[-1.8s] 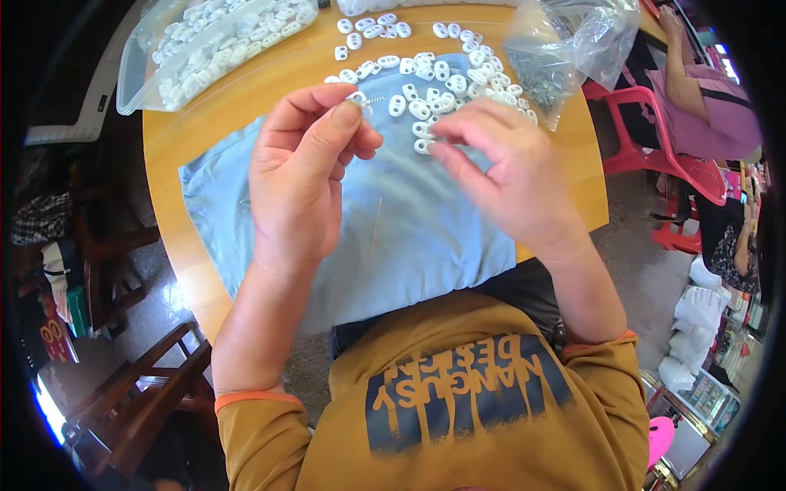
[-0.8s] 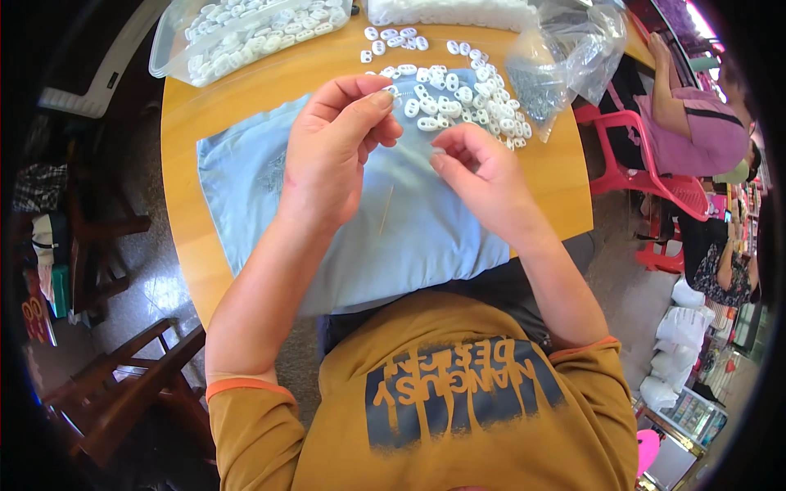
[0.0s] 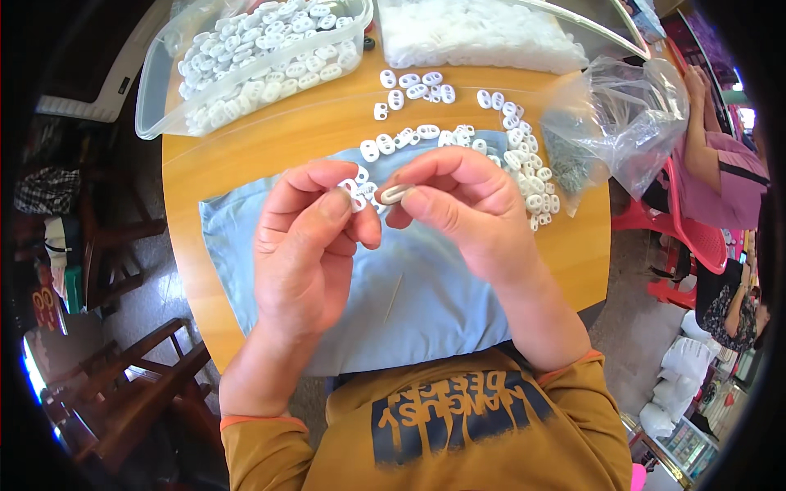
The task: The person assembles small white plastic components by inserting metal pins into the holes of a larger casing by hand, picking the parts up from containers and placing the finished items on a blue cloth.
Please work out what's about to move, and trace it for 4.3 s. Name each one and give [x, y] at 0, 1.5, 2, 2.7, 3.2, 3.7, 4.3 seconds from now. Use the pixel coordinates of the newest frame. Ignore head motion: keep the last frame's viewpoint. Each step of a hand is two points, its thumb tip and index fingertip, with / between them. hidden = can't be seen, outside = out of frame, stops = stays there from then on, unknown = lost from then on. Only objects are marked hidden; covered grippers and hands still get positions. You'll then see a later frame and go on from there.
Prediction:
white plastic insert with spring: [352, 194] [365, 217] [370, 217] [389, 221] [402, 226] [410, 234] [411, 240]
white oval plastic casing: [395, 194] [398, 196] [388, 209] [394, 201] [404, 208] [411, 218] [411, 236]
left hand: [329, 191]/[344, 162] [357, 203]/[361, 181] [363, 211]/[362, 187] [376, 205]/[371, 160] [394, 239]/[384, 184] [399, 248]/[383, 201] [408, 251]/[396, 220]
right hand: [418, 195]/[405, 175] [427, 200]/[402, 166] [404, 223]/[395, 186] [409, 220]/[397, 165] [412, 222]/[395, 173] [417, 230]/[394, 188] [419, 231]/[406, 213]

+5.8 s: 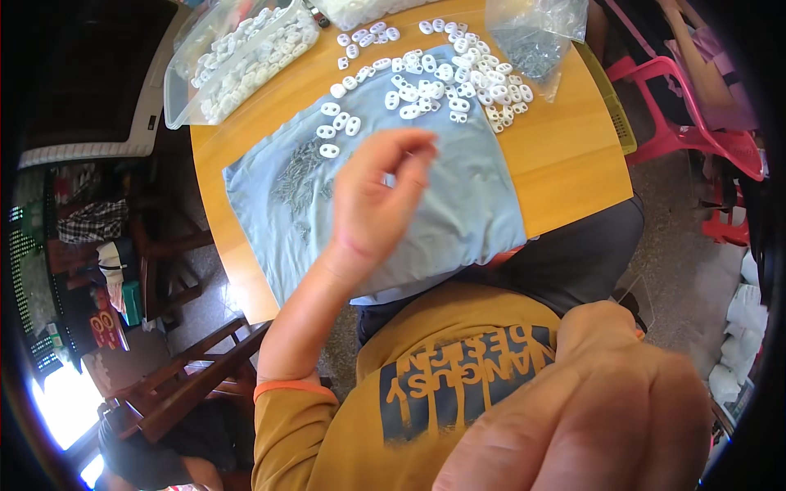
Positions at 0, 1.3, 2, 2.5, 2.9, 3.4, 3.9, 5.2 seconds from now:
small metal spring: hidden hidden hidden hidden [318, 154] [337, 163] [355, 167] [310, 145]
white plastic two-hole insert: hidden hidden hidden hidden hidden hidden [419, 101] [336, 120]
left hand: [420, 151]/[423, 133] [471, 218]/[489, 204] [338, 160]/[338, 150] [334, 160]/[334, 154] [311, 157]/[313, 148] [328, 167]/[330, 152] [352, 175]/[350, 150] [308, 148]/[302, 138]
right hand: outside [460, 489]/[392, 461] [408, 343]/[343, 327] [367, 205]/[317, 220] [405, 122]/[398, 110] [454, 101]/[459, 94] [435, 106]/[440, 104] [352, 113]/[345, 110]

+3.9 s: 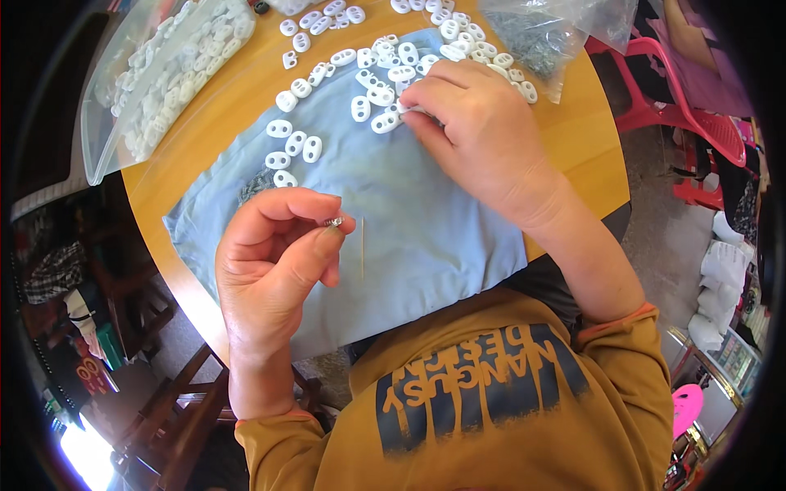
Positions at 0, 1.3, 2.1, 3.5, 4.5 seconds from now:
small metal spring: [333, 222] [265, 196] [281, 189] [281, 205] [286, 189]
white plastic two-hole insert: [403, 107] [298, 159] [296, 185] [274, 178] [284, 158]
left hand: [330, 233]/[323, 200] [264, 200]/[253, 187] [275, 196]/[270, 182] [271, 213]/[264, 204] [269, 193]/[278, 181]
right hand: [424, 112]/[432, 112] [320, 148]/[309, 142] [309, 188]/[319, 193] [297, 165]/[286, 183] [307, 151]/[296, 157]

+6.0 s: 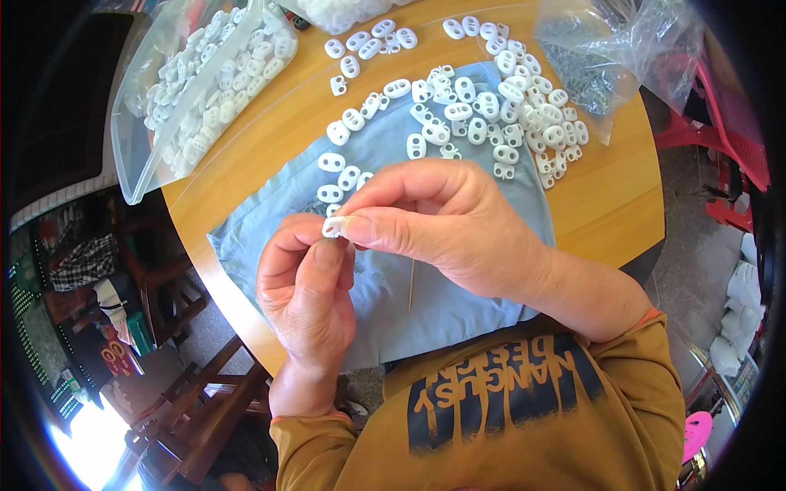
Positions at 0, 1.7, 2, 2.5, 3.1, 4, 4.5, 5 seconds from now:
small metal spring: [333, 239] [344, 235] [343, 232] [344, 229] [354, 238] [370, 252] [350, 244] [358, 254]
white plastic two-hole insert: [334, 227] [344, 223] [344, 224] [346, 220] [355, 242] [365, 236] [345, 230] [353, 241]
white oval plastic casing: [439, 165] [439, 165] [439, 165] [439, 165] [439, 165] [439, 165] [434, 168] [420, 179]
left hand: [322, 239]/[325, 227] [334, 241]/[330, 232] [332, 236]/[331, 232] [338, 235]/[334, 227] [333, 246]/[342, 225] [344, 244]/[367, 210] [322, 237]/[347, 203] [331, 247]/[351, 218]
right hand: [362, 225]/[344, 217] [370, 227]/[370, 221] [369, 224]/[381, 224] [372, 221]/[382, 220] [373, 243]/[376, 248] [480, 164]/[483, 156] [455, 174]/[457, 168] [436, 188]/[432, 180]

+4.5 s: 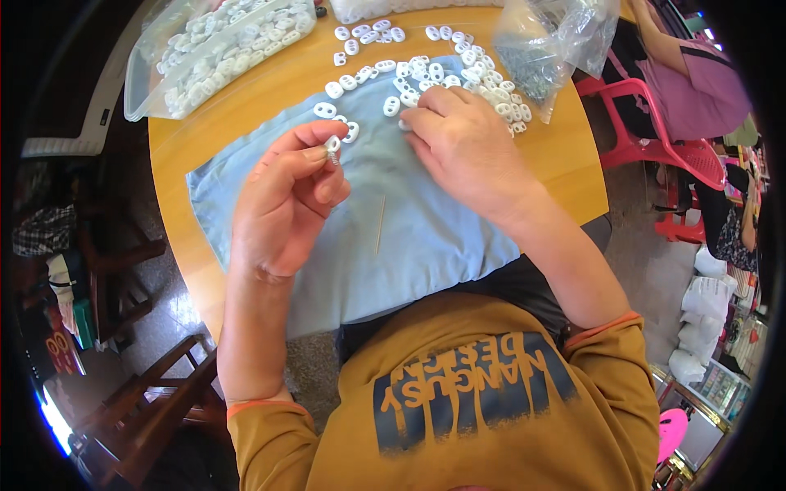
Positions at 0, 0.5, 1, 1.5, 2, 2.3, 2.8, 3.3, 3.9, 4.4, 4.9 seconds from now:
white plastic two-hole insert: [333, 146] [341, 149] [332, 154] [312, 141] [313, 147] [318, 148] [317, 149] [334, 143] [335, 140] [341, 142] [342, 149]
white oval plastic casing: [405, 124] [393, 132] [363, 123] [329, 136] [341, 128] [339, 127] [340, 130] [342, 129] [340, 129] [343, 133] [345, 142]
left hand: [313, 147]/[338, 127] [322, 150]/[342, 132] [321, 156]/[331, 142] [305, 142]/[303, 132] [307, 147]/[300, 140] [317, 152]/[308, 141] [316, 152]/[308, 140] [327, 153]/[323, 136] [327, 154]/[318, 110] [332, 158]/[331, 119] [339, 172]/[330, 128]
right hand: [421, 129]/[424, 123] [406, 139]/[403, 131] [372, 106]/[368, 114] [347, 125]/[333, 118] [358, 111]/[343, 111] [358, 115]/[346, 110] [353, 130]/[348, 111] [357, 134]/[347, 116] [345, 149]/[337, 110] [352, 142]/[336, 112] [355, 138]/[334, 118]

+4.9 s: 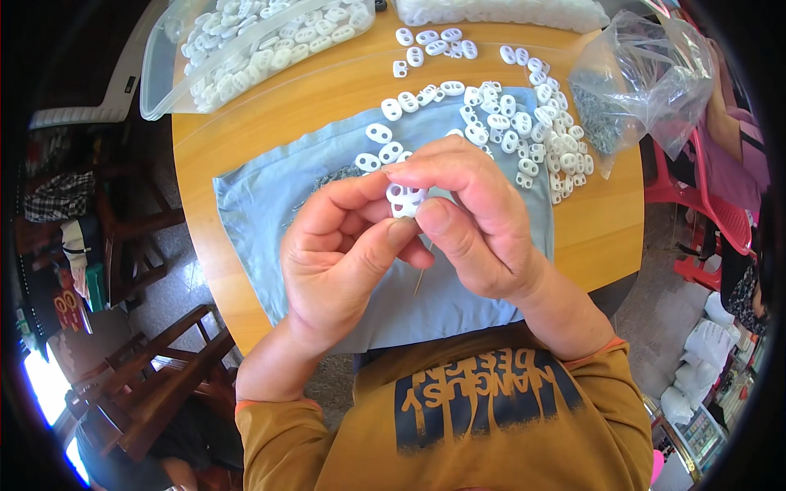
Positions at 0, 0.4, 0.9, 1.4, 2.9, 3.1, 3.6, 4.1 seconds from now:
white plastic two-hole insert: [405, 209] [408, 212] [414, 222] [418, 224] hidden hidden hidden hidden
white oval plastic casing: [407, 194] [408, 199] [415, 212] [418, 220] hidden hidden hidden hidden
white plastic two-hole insert: hidden hidden [486, 154] [486, 154] [486, 154] [486, 154] [437, 171] [387, 190]
left hand: [397, 229]/[391, 174] [395, 233]/[386, 173] [404, 248]/[398, 193] [412, 251]/[406, 207] [430, 154]/[442, 135] [461, 158]/[486, 142] [449, 142]/[452, 129] [369, 182]/[386, 182]
right hand: [423, 202]/[402, 177] [424, 211]/[403, 180] [421, 223]/[409, 190] [425, 229]/[418, 203] [406, 412]/[433, 367] [409, 414]/[437, 367] [458, 296]/[469, 258] [425, 196]/[409, 179]

